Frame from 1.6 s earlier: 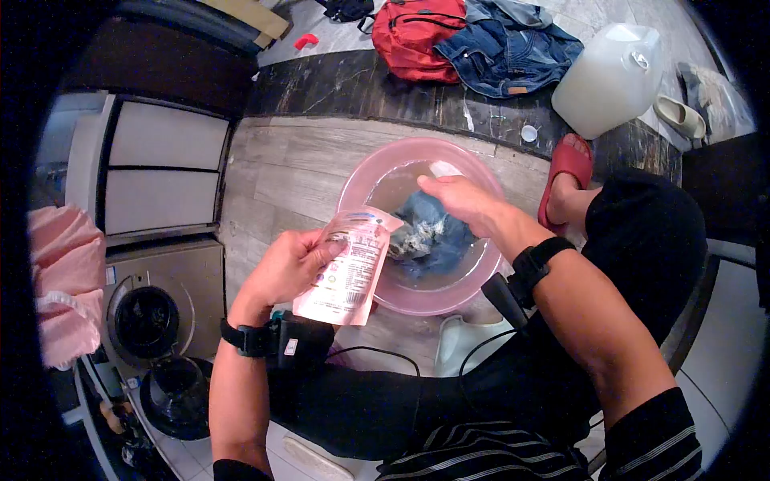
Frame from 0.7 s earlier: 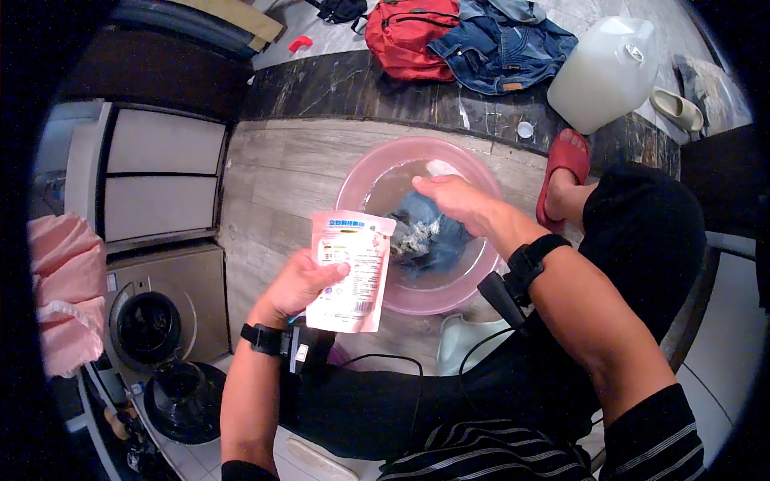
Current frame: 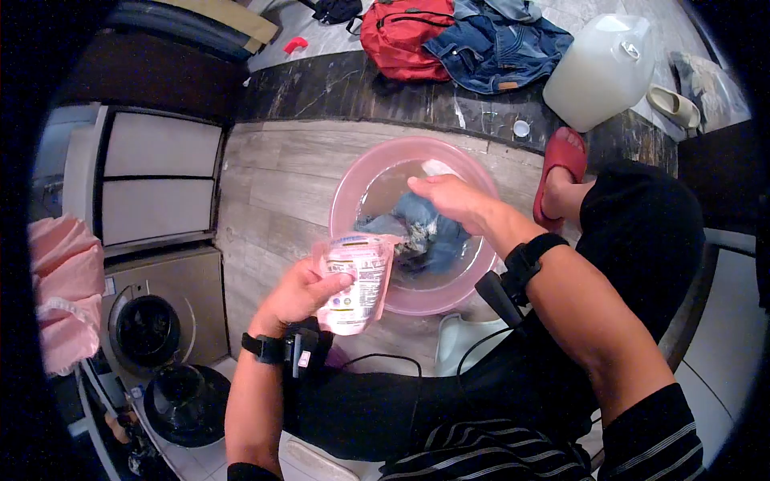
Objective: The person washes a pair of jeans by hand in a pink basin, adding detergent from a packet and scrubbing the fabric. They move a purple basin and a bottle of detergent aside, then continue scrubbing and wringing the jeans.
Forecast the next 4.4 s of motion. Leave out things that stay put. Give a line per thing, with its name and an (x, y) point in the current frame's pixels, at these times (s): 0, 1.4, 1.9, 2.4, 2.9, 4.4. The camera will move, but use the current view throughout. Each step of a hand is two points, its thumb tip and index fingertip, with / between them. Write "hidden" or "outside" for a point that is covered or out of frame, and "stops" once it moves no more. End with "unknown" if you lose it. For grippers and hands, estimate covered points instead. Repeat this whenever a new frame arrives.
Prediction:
pink detergent packet: (356, 283) (325, 209) (306, 204) stops
light blue frayed jeans: (423, 237) (383, 228) (394, 236) (379, 219) (344, 217) (389, 211)
left hand: (349, 279)/(357, 270) (316, 225)/(318, 222) (341, 217)/(339, 208) (337, 225)/(345, 220) (312, 185)/(334, 178) (303, 179)/(340, 178)
right hand: (409, 182)/(411, 195) (410, 186)/(408, 208) (398, 185)/(399, 203) (397, 141)/(404, 163) (344, 197)/(358, 185) (321, 201)/(334, 192)

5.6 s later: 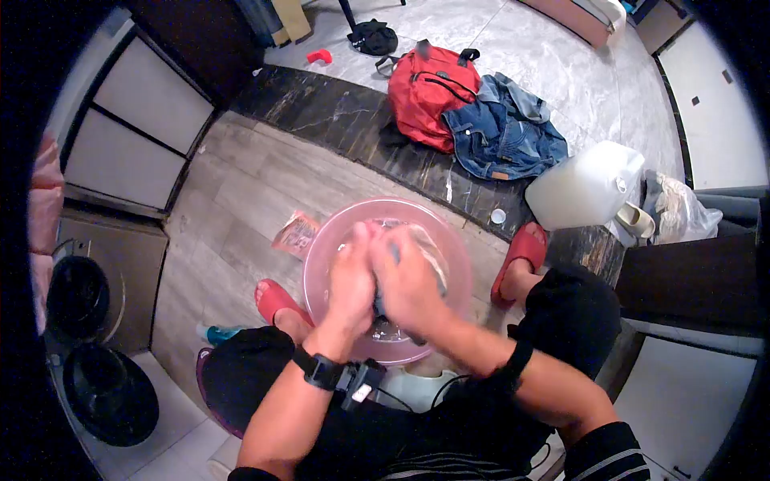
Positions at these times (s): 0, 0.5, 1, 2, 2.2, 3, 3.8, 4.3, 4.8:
light blue frayed jeans: (385, 301) (389, 275) (376, 276) (386, 305) (396, 303) (383, 311) (419, 266) (429, 277) (429, 276)
left hand: (351, 225)/(384, 239) (357, 263)/(365, 261) (321, 248)/(350, 252) (360, 228)/(389, 246) (362, 233)/(391, 246) (360, 236)/(384, 249) (359, 224)/(389, 234) (361, 239)/(388, 247) (362, 236)/(389, 240)
right hand: (370, 250)/(370, 231) (420, 212)/(421, 224) (410, 217)/(395, 231) (376, 229)/(379, 249) (383, 211)/(386, 232) (377, 237)/(381, 253) (371, 256)/(373, 248) (380, 243)/(381, 236) (375, 252)/(376, 245)

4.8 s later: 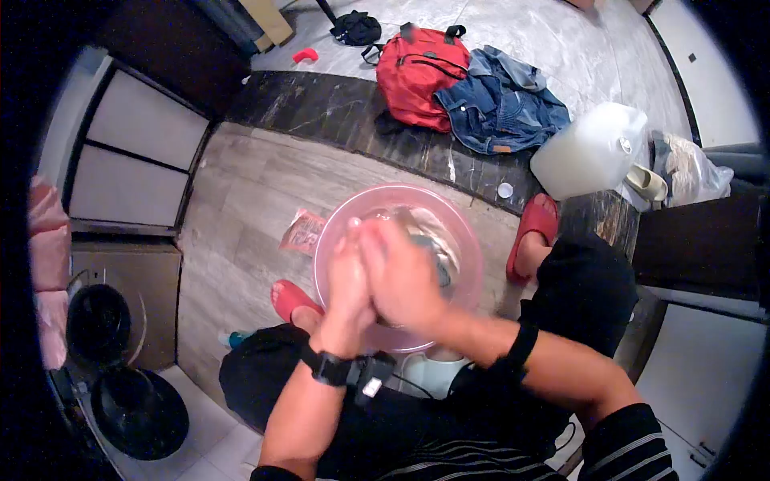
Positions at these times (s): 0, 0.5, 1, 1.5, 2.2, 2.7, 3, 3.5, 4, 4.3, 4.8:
light blue frayed jeans: (428, 259) (388, 311) (429, 259) (432, 262) (397, 296) (400, 303) (392, 307) (393, 306) (399, 306) (418, 246) (388, 249)
left hand: (355, 226)/(385, 227) (366, 223)/(389, 224) (356, 223)/(384, 234) (364, 234)/(393, 241) (363, 239)/(386, 237) (365, 240)/(388, 237) (363, 234)/(394, 239) (361, 232)/(392, 237) (361, 230)/(391, 234) (362, 229)/(392, 230) (365, 234)/(393, 232)
right hand: (369, 240)/(371, 233) (375, 231)/(377, 226) (365, 236)/(367, 235) (360, 250)/(362, 240) (377, 207)/(381, 204) (373, 223)/(375, 216) (373, 217)/(377, 213) (372, 228)/(377, 224) (371, 226)/(372, 218) (366, 246)/(369, 235) (366, 251)/(369, 242)

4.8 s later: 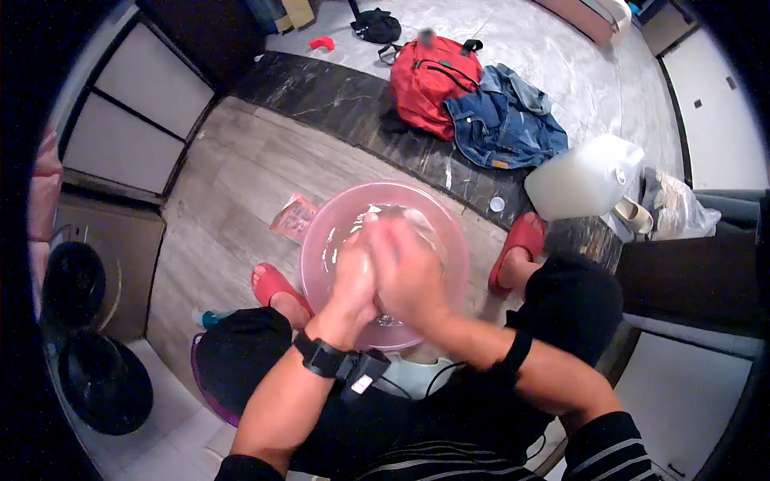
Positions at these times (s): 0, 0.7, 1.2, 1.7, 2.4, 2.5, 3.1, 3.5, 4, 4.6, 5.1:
light blue frayed jeans: (392, 240) (403, 298) (408, 290) (383, 273) (391, 256) (392, 255) (406, 296) (436, 253) (426, 247) (398, 298) (397, 300)
left hand: (370, 223)/(397, 225) (381, 226)/(409, 231) (385, 225)/(416, 234) (345, 416)/(380, 367) (323, 221)/(364, 234) (328, 218)/(368, 228) (367, 215)/(399, 225) (362, 209)/(386, 217) (360, 212)/(385, 220) (370, 227)/(393, 230) (360, 227)/(383, 225)
right hand: (374, 238)/(376, 231) (399, 199)/(402, 199) (397, 199)/(397, 192) (510, 282)/(497, 273) (437, 203)/(426, 197) (430, 204)/(421, 196) (388, 209)/(389, 207) (364, 246)/(366, 237) (371, 227)/(370, 222) (387, 202)/(388, 193) (379, 205)/(380, 194)

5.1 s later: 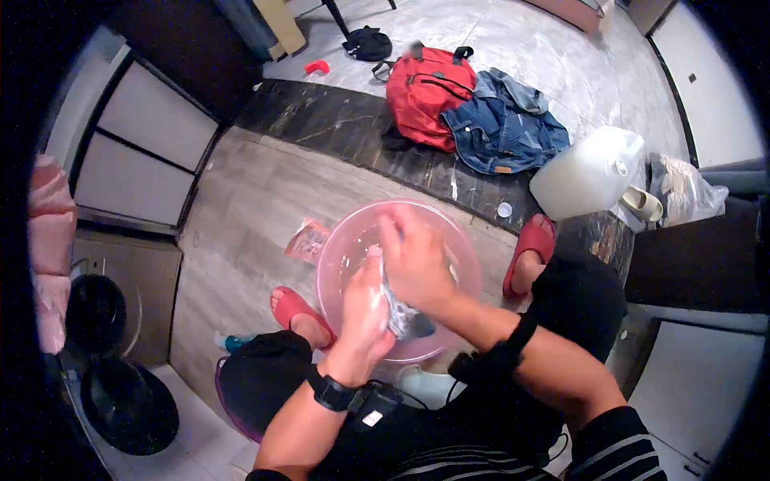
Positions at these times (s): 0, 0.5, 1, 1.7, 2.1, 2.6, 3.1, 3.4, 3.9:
light blue frayed jeans: (404, 316) (408, 313) (403, 316) (425, 259) (382, 273) (393, 283) (390, 309) (407, 301) (412, 286)
left hand: (364, 250)/(386, 246) (370, 245)/(398, 247) (363, 238)/(390, 249) (351, 248)/(379, 247) (314, 226)/(350, 231) (358, 257)/(357, 256) (420, 319)/(415, 308) (405, 327)/(404, 321) (377, 314)/(379, 303)
right hand: (379, 228)/(379, 218) (378, 222)/(380, 208) (373, 247)/(372, 236) (374, 252)/(372, 237) (409, 211)/(401, 216) (416, 219)/(402, 227) (380, 293)/(369, 274) (397, 266)/(384, 243) (427, 226)/(419, 220)

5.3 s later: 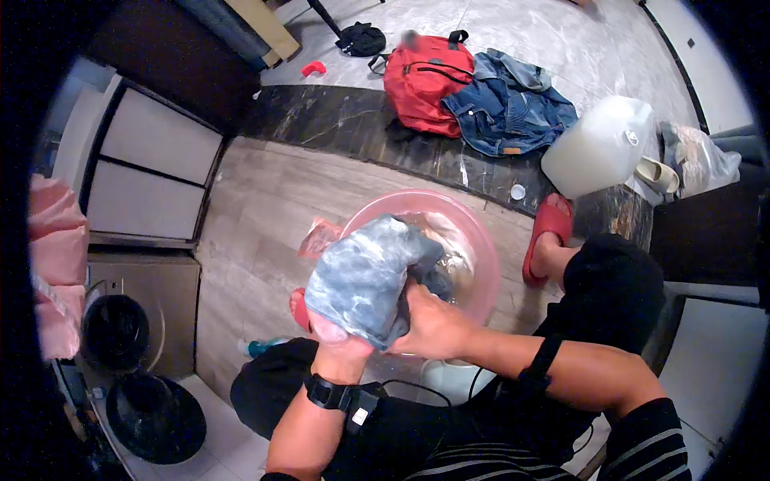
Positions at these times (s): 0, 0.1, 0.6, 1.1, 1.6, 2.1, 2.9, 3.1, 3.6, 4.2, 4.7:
light blue frayed jeans: (371, 277) (371, 277) (402, 237) (433, 251) (431, 248) (391, 278) (401, 279) (407, 291) (400, 276) (422, 308) (431, 259)
left hand: (304, 268)/(361, 233) (304, 267)/(361, 230) (338, 262)/(346, 243) (413, 319)/(376, 246) (411, 291)/(407, 269) (375, 268)/(391, 251) (362, 246)/(392, 242) (387, 254)/(409, 252) (382, 252)/(403, 251) (403, 264)/(419, 264) (383, 261)/(386, 249)
right hand: (387, 347)/(409, 289) (389, 339)/(414, 285) (447, 193)/(426, 200) (455, 183)/(415, 200) (461, 170)/(451, 164) (416, 288)/(403, 264) (407, 241)/(406, 229) (382, 273)/(386, 247) (385, 274)/(385, 251) (404, 245)/(407, 240) (457, 167)/(434, 201)

